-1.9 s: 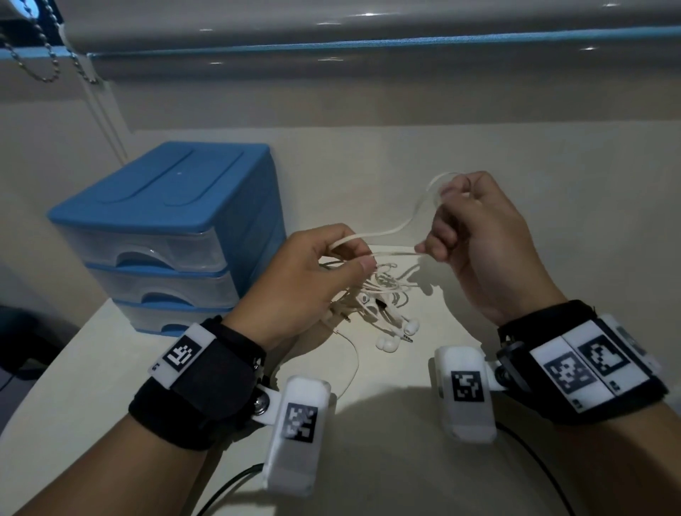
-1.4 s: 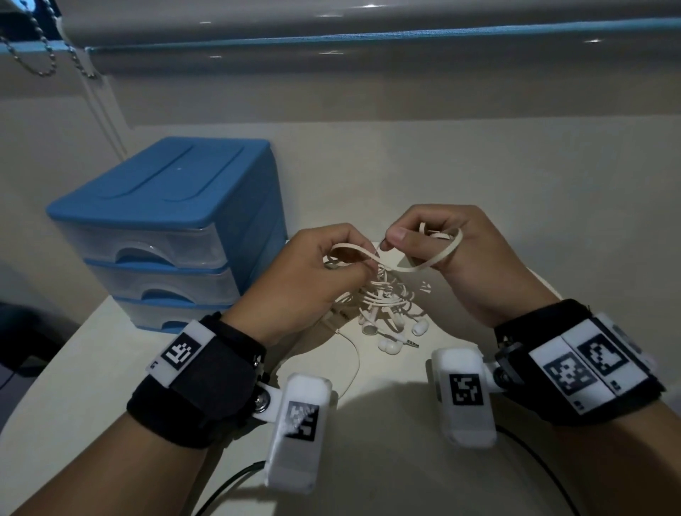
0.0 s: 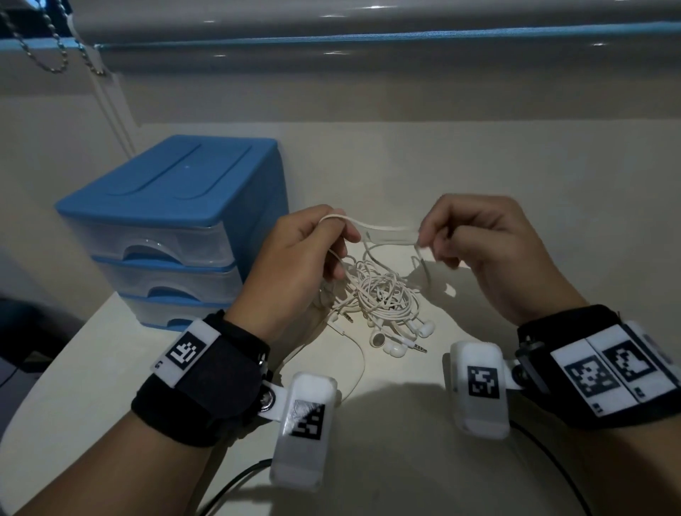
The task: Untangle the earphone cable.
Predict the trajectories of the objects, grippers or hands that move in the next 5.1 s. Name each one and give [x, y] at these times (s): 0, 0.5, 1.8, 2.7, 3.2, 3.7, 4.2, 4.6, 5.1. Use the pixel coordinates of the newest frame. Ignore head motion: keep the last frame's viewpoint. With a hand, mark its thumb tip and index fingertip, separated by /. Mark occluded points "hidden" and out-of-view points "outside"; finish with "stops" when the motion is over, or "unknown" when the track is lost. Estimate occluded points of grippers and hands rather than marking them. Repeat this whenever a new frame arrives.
white flat-cable earphones: [392, 232] [391, 231] [398, 250] [426, 246] [429, 246] [441, 257] [403, 289] [409, 258] [425, 283]
left hand: [335, 220]/[352, 244] [338, 229]/[356, 251] [384, 261]/[393, 237] [391, 291]/[388, 277] [395, 285]/[411, 255] [380, 261]/[389, 271] [380, 259]/[382, 274] [385, 278]/[384, 284] [376, 258]/[373, 269]
right hand: [445, 251]/[423, 247] [388, 327]/[417, 332] [413, 248]/[411, 257] [458, 182]/[419, 163] [459, 190]/[421, 159] [459, 182]/[441, 193] [387, 244]/[379, 210] [414, 214]/[410, 223] [423, 208]/[420, 228]

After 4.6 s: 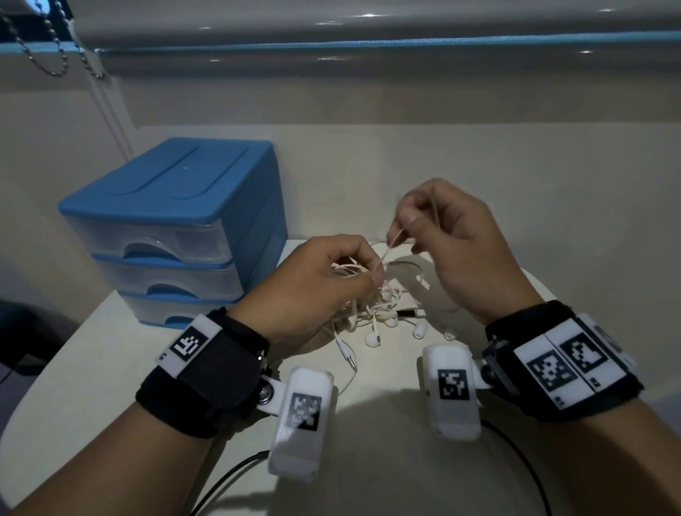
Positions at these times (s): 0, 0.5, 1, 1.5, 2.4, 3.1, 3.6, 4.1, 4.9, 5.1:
tangled bunch of white earphones: [367, 302] [361, 296] [362, 297] [356, 294] [355, 297] [357, 299] [353, 298] [357, 301] [352, 296] [353, 297]
white flat-cable earphones: [402, 255] [417, 279] [434, 245] [406, 290] [403, 302] [437, 256] [398, 266] [396, 259] [406, 294] [396, 308]
left hand: [379, 275]/[378, 281] [370, 255]/[367, 266] [374, 255]/[369, 271] [366, 245]/[363, 261] [374, 249]/[369, 263] [374, 268]/[371, 274] [367, 250]/[363, 261] [380, 271]/[372, 268] [359, 261]/[366, 259] [361, 265]/[367, 260]
right hand: [406, 213]/[403, 221] [415, 208]/[412, 226] [469, 171]/[467, 192] [390, 223]/[386, 204] [375, 245]/[364, 228] [527, 165]/[518, 167] [417, 244]/[384, 194] [399, 210]/[386, 225] [396, 252]/[394, 247] [388, 293]/[382, 297]

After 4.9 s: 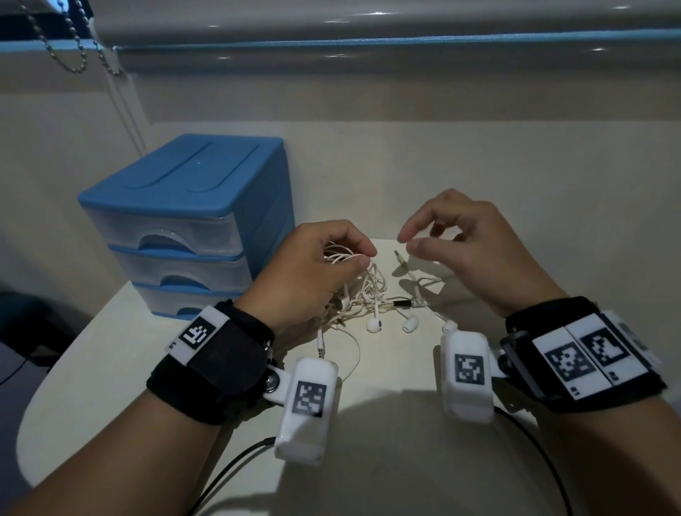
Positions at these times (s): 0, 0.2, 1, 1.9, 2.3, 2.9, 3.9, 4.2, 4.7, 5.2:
tangled bunch of white earphones: [360, 290] [360, 291] [373, 282] [379, 291] [392, 293] [380, 287] [369, 290] [368, 296] [377, 289] [384, 293]
white flat-cable earphones: [413, 289] [403, 303] [415, 252] [412, 236] [417, 236] [434, 235] [412, 215] [405, 236] [406, 250] [450, 260]
left hand: [367, 256]/[374, 255] [369, 261]/[374, 255] [350, 269]/[369, 252] [355, 286]/[375, 265] [386, 290]/[410, 259] [371, 255]/[371, 284] [362, 232]/[375, 237] [367, 241]/[379, 241] [381, 262]/[372, 267] [372, 282]/[373, 276]
right hand: [404, 248]/[401, 243] [395, 288]/[389, 292] [429, 227]/[432, 234] [431, 200]/[422, 207] [431, 191]/[422, 198] [516, 164]/[505, 163] [478, 184]/[471, 187] [439, 207]/[425, 167] [417, 202]/[416, 211] [493, 177]/[484, 180]

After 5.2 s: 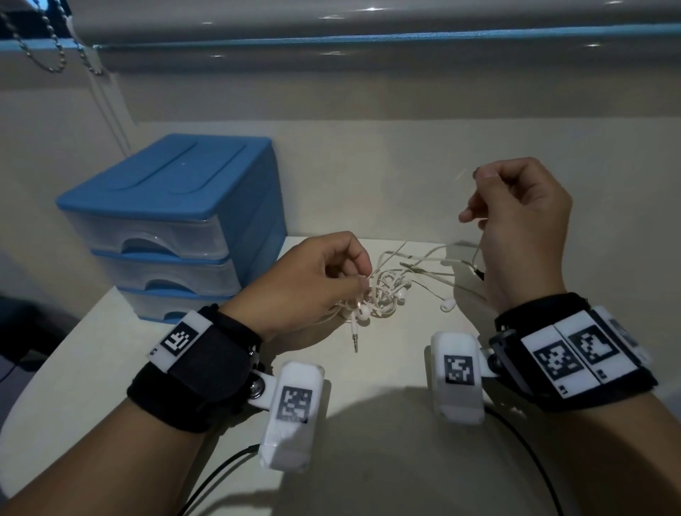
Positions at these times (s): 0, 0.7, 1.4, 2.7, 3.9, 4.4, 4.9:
tangled bunch of white earphones: [375, 295] [369, 300] [382, 293] [368, 301] [358, 299] [354, 293] [360, 294]
white flat-cable earphones: [442, 261] [400, 261] [416, 242] [407, 266] [379, 264] [413, 249] [399, 235]
left hand: [363, 284]/[363, 278] [363, 278]/[367, 279] [361, 275]/[374, 272] [371, 285]/[378, 282] [385, 298]/[380, 298] [373, 290]/[372, 284] [359, 233]/[372, 253]
right hand: [484, 176]/[475, 180] [378, 270]/[380, 267] [424, 198]/[423, 208] [398, 280]/[378, 278] [382, 227]/[386, 243] [482, 152]/[470, 174] [425, 214]/[414, 221]

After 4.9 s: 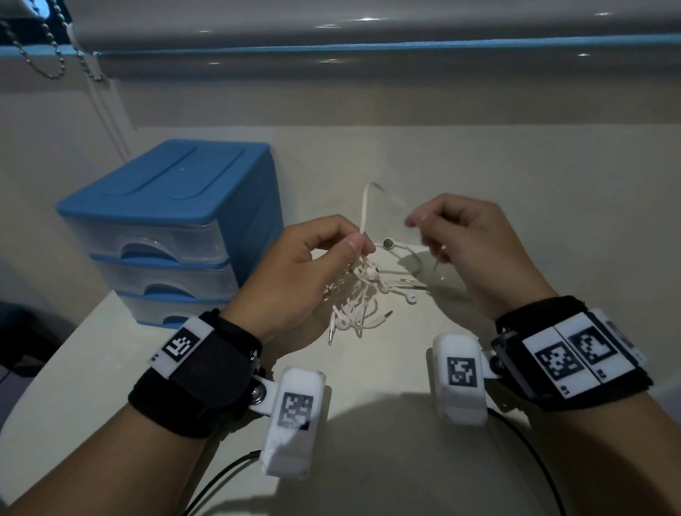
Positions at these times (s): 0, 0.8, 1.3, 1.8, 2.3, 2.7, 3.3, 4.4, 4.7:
tangled bunch of white earphones: [358, 298] [336, 315] [355, 319] [357, 317] [356, 319] [356, 319] [355, 318] [382, 346] [382, 346]
white flat-cable earphones: [396, 239] [388, 235] [425, 276] [436, 277] [435, 159] [441, 104] hidden [574, 116] [455, 128]
left hand: [357, 238]/[369, 257] [373, 256]/[370, 241] [373, 299]/[372, 289] [367, 306]/[366, 257] [368, 307]/[365, 255] [367, 305]/[367, 257] [367, 308]/[370, 259] [437, 200]/[428, 156] [499, 199]/[494, 186]
right hand: [421, 219]/[410, 225] [373, 226]/[380, 233] [424, 284]/[433, 277] [455, 296]/[474, 286] [443, 152]/[451, 151] [454, 86]/[456, 77] unknown

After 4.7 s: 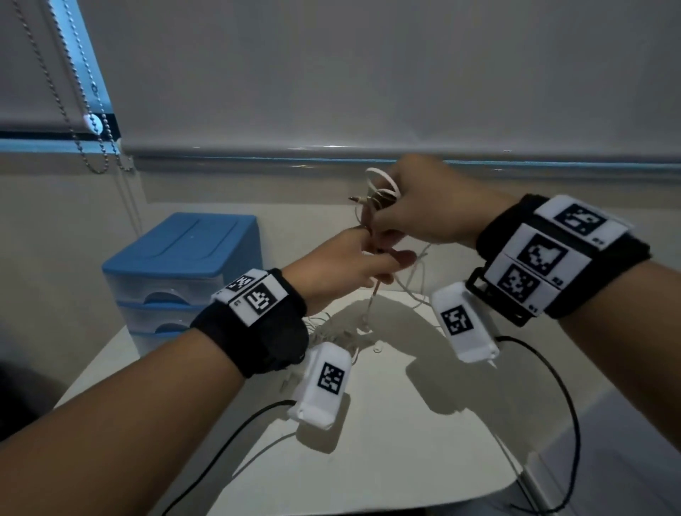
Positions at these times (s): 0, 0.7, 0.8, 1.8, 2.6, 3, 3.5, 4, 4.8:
tangled bunch of white earphones: [343, 338] [343, 338] [343, 338] [343, 338] [343, 338] [343, 338] [343, 338] [343, 338] [318, 362]
white flat-cable earphones: [381, 218] [360, 243] [363, 245] [358, 238] [358, 291] [351, 296] [350, 311] [310, 293] [310, 293]
left hand: [410, 260]/[409, 252] [329, 219]/[344, 234] [330, 225]/[345, 243] [339, 230]/[340, 244] [334, 257]/[342, 276] [328, 304]/[324, 308] [334, 322]/[333, 310] [317, 384]/[320, 355] [335, 331]/[328, 330]
right hand: [375, 223]/[375, 226] [432, 267]/[455, 289] [440, 257]/[463, 280] [383, 253]/[395, 261] [384, 297]/[386, 297] [388, 309]/[373, 291] [383, 283]/[366, 253] [346, 369]/[336, 339] [342, 343]/[333, 342]

